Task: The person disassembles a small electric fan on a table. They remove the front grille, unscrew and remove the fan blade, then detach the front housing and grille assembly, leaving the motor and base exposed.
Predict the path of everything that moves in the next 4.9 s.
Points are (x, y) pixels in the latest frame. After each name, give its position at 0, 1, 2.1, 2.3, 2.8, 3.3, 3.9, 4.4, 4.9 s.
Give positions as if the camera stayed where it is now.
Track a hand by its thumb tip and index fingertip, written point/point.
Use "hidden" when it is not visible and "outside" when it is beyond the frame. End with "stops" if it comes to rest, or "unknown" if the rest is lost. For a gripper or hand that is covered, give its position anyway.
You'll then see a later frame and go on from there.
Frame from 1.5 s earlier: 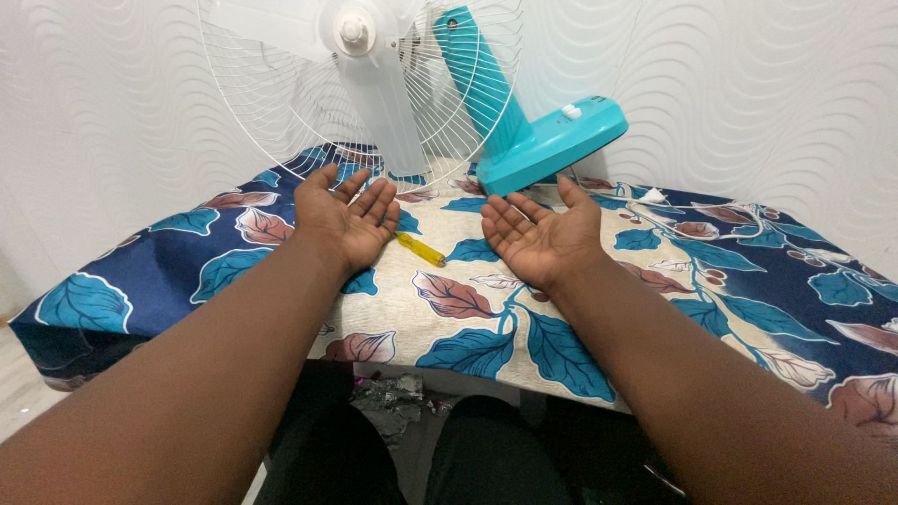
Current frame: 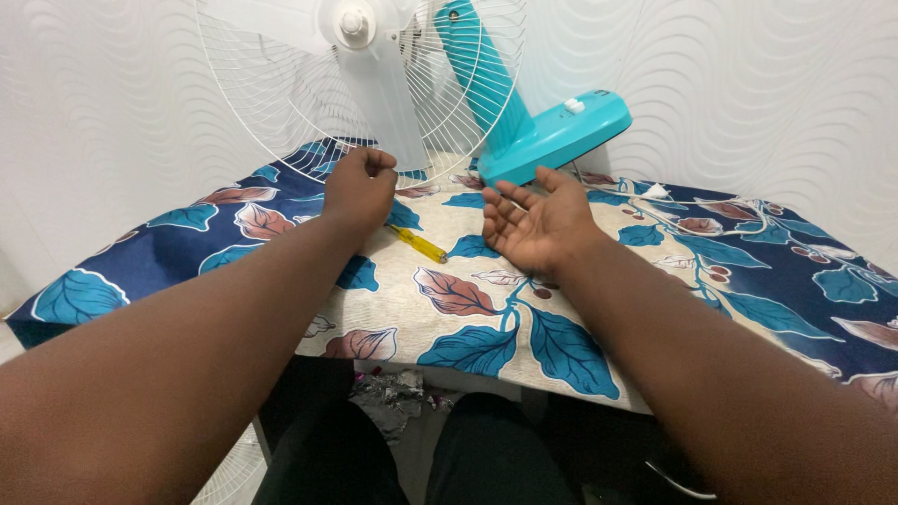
teal table fan with white rear grille: (452, 81) (452, 81) (450, 84) (450, 86) (450, 87) (454, 84) (484, 79) (489, 97) (478, 109)
translucent white fan blade: (359, 50) (359, 50) (361, 56) (360, 59) (357, 62) (361, 58) (379, 45) (388, 53) (390, 68)
white blade cap nut: (352, 24) (352, 24) (350, 28) (350, 30) (349, 31) (354, 30) (375, 26) (394, 24) (394, 36)
left hand: (389, 173)/(390, 164) (366, 112)/(357, 98) (331, 22)/(334, 39) (331, 23)/(320, 42) (331, 19)/(330, 43) (327, 17)/(320, 44) (304, 19)/(304, 44) (268, 36)/(276, 59) (248, 53)/(261, 73)
right hand: (540, 172)/(498, 185) (509, 163)/(491, 176) (533, 156)/(538, 173) (548, 143)/(570, 164) (531, 134)/(545, 155) (538, 131)/(559, 150) (578, 115)/(602, 131) (608, 114)/(641, 132) (617, 84)/(638, 107)

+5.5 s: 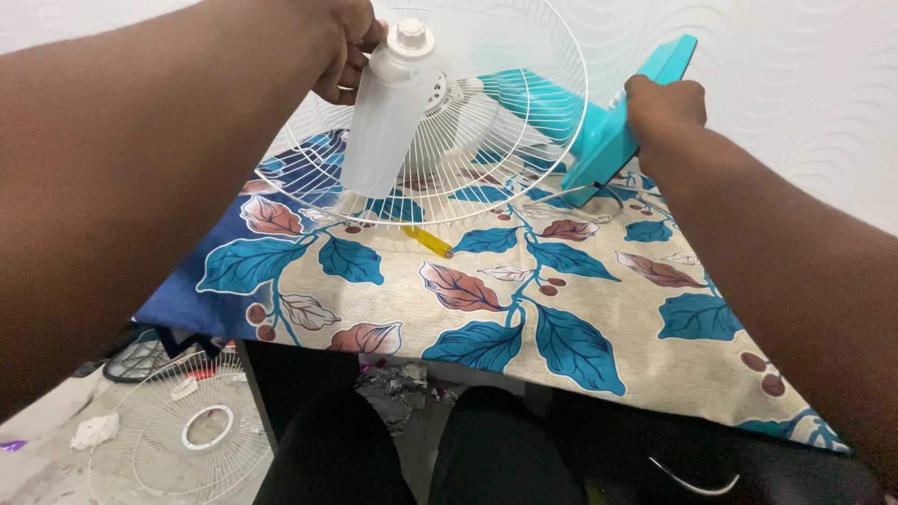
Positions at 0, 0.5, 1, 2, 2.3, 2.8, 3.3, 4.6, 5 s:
teal table fan with white rear grille: (485, 104) (470, 101) (470, 96) (499, 100) (502, 99) (504, 100) (502, 97) (503, 91) (510, 84)
translucent white fan blade: (406, 66) (410, 72) (411, 86) (420, 88) stops
white blade cap nut: (410, 34) (411, 39) (408, 51) (415, 53) (415, 53) (417, 54) (416, 50) hidden hidden
left hand: (372, 29)/(378, 54) (382, 30)/(388, 51) (378, 51)/(384, 78) (402, 62)/(350, 17) (419, 70)/(400, 49) (404, 61)/(402, 44) (433, 59)/(404, 44) (431, 32)/(394, 65) (430, 30)/(396, 56)
right hand: (633, 89)/(650, 107) (529, 98)/(565, 53) (446, 106)/(465, 40) (421, 143)/(446, 69) (419, 147)/(448, 70) (420, 146)/(463, 70) (420, 144)/(463, 68) (440, 133)/(455, 64) (449, 127)/(451, 62)

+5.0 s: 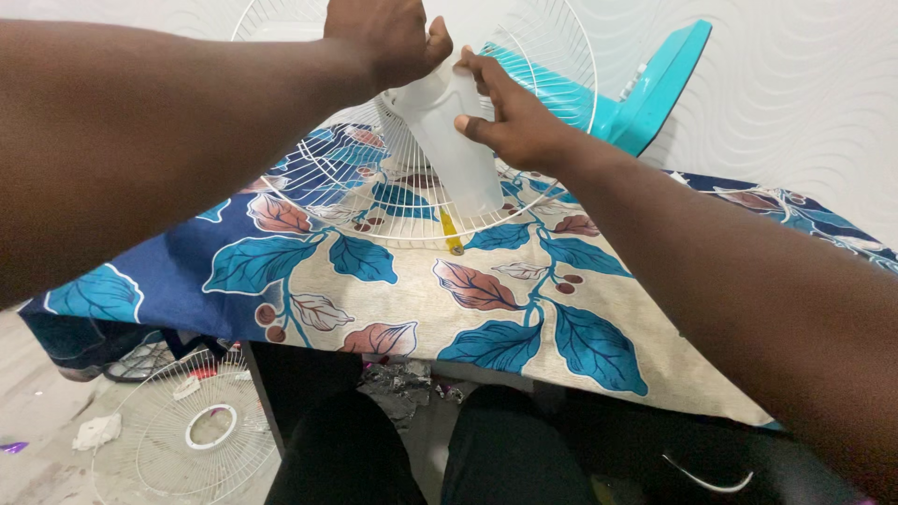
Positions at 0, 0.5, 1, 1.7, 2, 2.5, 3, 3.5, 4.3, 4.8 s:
teal table fan with white rear grille: (522, 80) (537, 88) (497, 153) (509, 128) (509, 128) (441, 142) (449, 135) (453, 125) stops
translucent white fan blade: (435, 87) (442, 89) (429, 80) (426, 91) (426, 88) (430, 92) (426, 59) (451, 76) stops
left hand: (441, 24)/(405, 52) (450, 45)/(422, 25) (389, 68)/(391, 57) (383, 64)/(385, 65) (378, 61)/(383, 65) (384, 71)/(389, 73) (404, 77)/(393, 64) (443, 35)/(413, 45) (445, 51)/(417, 45) (444, 34)/(422, 42)
right hand: (459, 124)/(463, 57) (472, 116)/(477, 52) (448, 81)/(465, 43) (407, 45)/(430, 31) (408, 39)/(436, 42) (410, 25)/(435, 46) (432, 71)/(457, 53) (455, 107)/(463, 46) (469, 117)/(464, 56) (481, 115)/(464, 56)

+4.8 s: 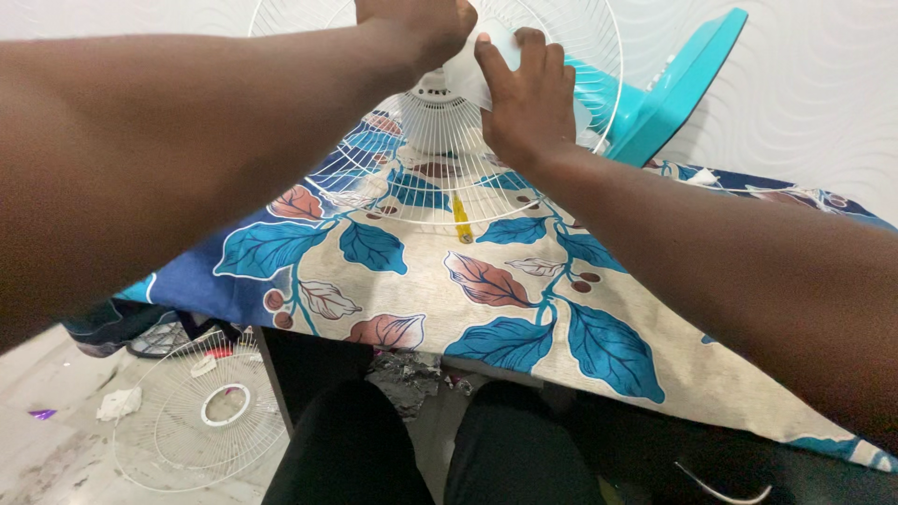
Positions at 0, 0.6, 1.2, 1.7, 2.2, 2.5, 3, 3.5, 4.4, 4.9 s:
translucent white fan blade: (467, 63) (463, 60) (409, 58) (410, 57) (409, 56) (413, 59) stops
left hand: (462, 17)/(440, 25) (466, 15)/(448, 18) (385, 29)/(376, 41) (386, 27)/(377, 40) (382, 30)/(378, 39) (390, 31)/(382, 44) (392, 36)/(385, 45) (390, 43)/(382, 49) (389, 53)/(381, 53) (387, 45)/(383, 48)
right hand: (498, 103)/(483, 39) (501, 102)/(481, 36) (422, 29)/(448, 15) (424, 14)/(445, 23) (418, 22)/(445, 11) (425, 7)/(453, 15) (424, 25)/(456, 32) (417, 30)/(460, 39) (419, 15)/(465, 40) (421, 28)/(456, 28)

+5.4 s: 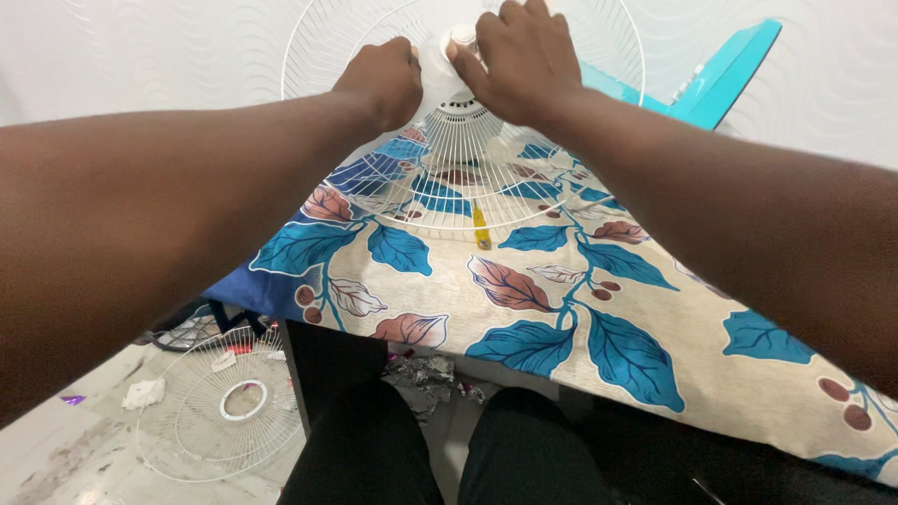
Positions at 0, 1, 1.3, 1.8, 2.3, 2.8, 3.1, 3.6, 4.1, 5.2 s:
translucent white fan blade: (442, 67) (490, 70) stops
left hand: (411, 56)/(405, 65) (486, 34)/(456, 38) (479, 24)/(460, 39) (480, 32)/(460, 37) (472, 30)/(450, 25) (475, 37)/(451, 26) (476, 41)/(451, 25) (485, 48)/(449, 31) (468, 40)/(453, 23) (479, 61)/(448, 25)
right hand: (456, 53)/(488, 49) (540, 106)/(523, 43) (546, 113)/(521, 45) (543, 108)/(518, 47) (547, 113)/(514, 53) stops

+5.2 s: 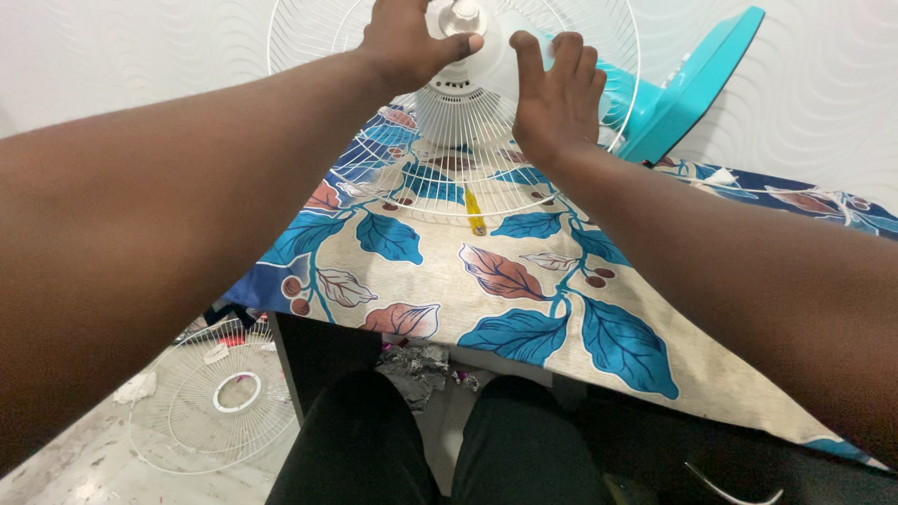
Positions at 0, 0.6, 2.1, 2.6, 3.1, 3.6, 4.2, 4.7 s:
teal table fan with white rear grille: (495, 101) (494, 101) (494, 102) (495, 102) (496, 101) (496, 100) (489, 102) (534, 116)
translucent white fan blade: (487, 55) (486, 56) (487, 57) (488, 57) (489, 56) (487, 54) (492, 55) (439, 31)
white blade cap nut: (464, 14) (463, 14) (463, 16) (463, 15) (464, 13) (463, 11) (470, 12) (564, 58)
left hand: (476, 49)/(445, 11) (478, 49)/(438, 5) (482, 51)/outside (478, 54)/(438, 10) (479, 53)/(436, 5) (475, 42)/(445, 5) (478, 35)/(455, 13) (561, 81)/(554, 37)
right hand: (546, 105)/(515, 38) (542, 101)/(514, 38) (545, 106)/(514, 41) (545, 107)/(514, 40) (543, 106)/(515, 39) (548, 103)/(515, 40) (503, 104)/(525, 37) (587, 51)/(586, 53)

